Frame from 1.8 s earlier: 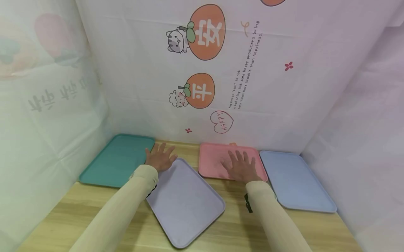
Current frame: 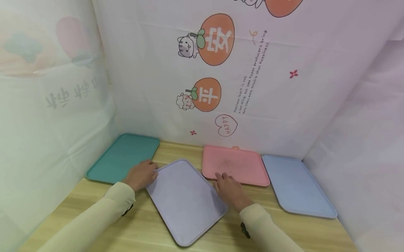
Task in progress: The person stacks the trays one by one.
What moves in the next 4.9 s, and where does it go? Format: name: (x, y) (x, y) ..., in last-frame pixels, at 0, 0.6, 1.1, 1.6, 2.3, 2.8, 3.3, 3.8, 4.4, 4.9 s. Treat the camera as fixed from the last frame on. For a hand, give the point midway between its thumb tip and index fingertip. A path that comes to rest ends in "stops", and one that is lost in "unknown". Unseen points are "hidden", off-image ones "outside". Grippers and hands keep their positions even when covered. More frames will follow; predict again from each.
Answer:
lavender tray: (186, 200) (186, 200) (185, 200) (184, 200) (185, 199) (183, 198) (181, 197) (179, 194) (176, 192) (175, 191)
left hand: (161, 172) (149, 178) (149, 183) (150, 187) (154, 186) (155, 183) (154, 182) (156, 176) (157, 166) (157, 164)
right hand: (219, 178) (219, 186) (220, 188) (219, 190) (222, 192) (220, 195) (218, 198) (215, 198) (210, 200) (208, 197)

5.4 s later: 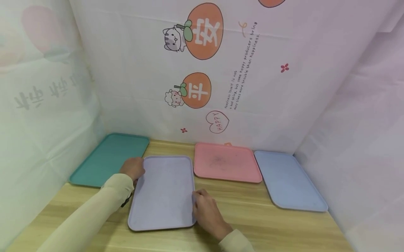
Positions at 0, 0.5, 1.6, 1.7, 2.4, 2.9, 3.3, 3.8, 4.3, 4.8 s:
left hand: (145, 167) (145, 170) (148, 166) (151, 166) (171, 169) (189, 174) (203, 180) (219, 186) (230, 188) (238, 193)
right hand: (198, 197) (198, 198) (203, 197) (206, 198) (229, 194) (246, 192) (255, 192) (265, 187) (276, 186) (290, 187)

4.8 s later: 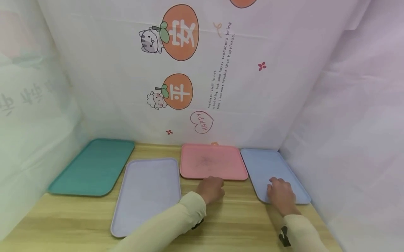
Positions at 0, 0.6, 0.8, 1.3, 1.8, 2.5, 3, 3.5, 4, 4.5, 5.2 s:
left hand: (223, 191) (237, 195) (241, 192) (247, 198) (256, 202) (259, 199) (257, 194) (256, 191) (258, 190) (257, 191) (255, 186)
right hand: (274, 183) (295, 185) (298, 186) (304, 187) (308, 190) (309, 193) (308, 192) (307, 193) (310, 195) (310, 195) (308, 188)

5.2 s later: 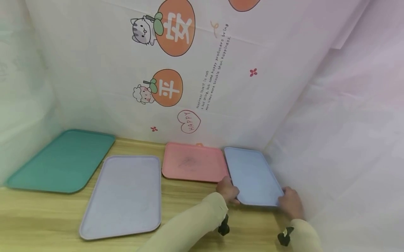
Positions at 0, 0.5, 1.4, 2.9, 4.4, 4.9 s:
light blue tray: (254, 176) (248, 177) (250, 186) (237, 189) (205, 187) (188, 186)
left hand: (238, 190) (229, 188) (230, 196) (215, 188) (181, 180) (162, 179)
right hand: (286, 193) (279, 184) (278, 182) (266, 186) (236, 181) (220, 177)

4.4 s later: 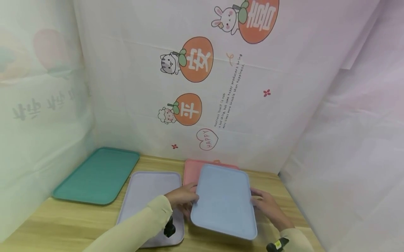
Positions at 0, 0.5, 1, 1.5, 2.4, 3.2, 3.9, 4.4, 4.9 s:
light blue tray: (224, 200) (208, 198) (191, 199) (177, 199) (158, 201) (154, 204) stops
left hand: (201, 192) (184, 190) (168, 191) (153, 189) (134, 190) (130, 192) stops
right hand: (254, 194) (238, 190) (222, 191) (207, 187) (189, 186) (186, 188) (186, 190) (185, 193) (185, 194)

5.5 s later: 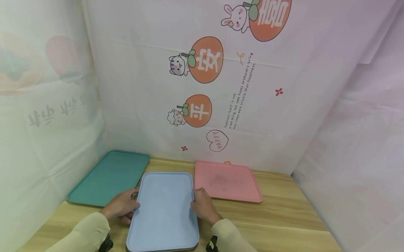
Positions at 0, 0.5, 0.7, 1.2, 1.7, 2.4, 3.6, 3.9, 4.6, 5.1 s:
left hand: (142, 199) (142, 199) (142, 199) (142, 197) (146, 191) (148, 192) (144, 191) (145, 191) (161, 187) (185, 187)
right hand: (197, 195) (197, 196) (198, 196) (199, 195) (212, 190) (246, 185) (264, 194) (265, 200) (267, 206) (267, 206)

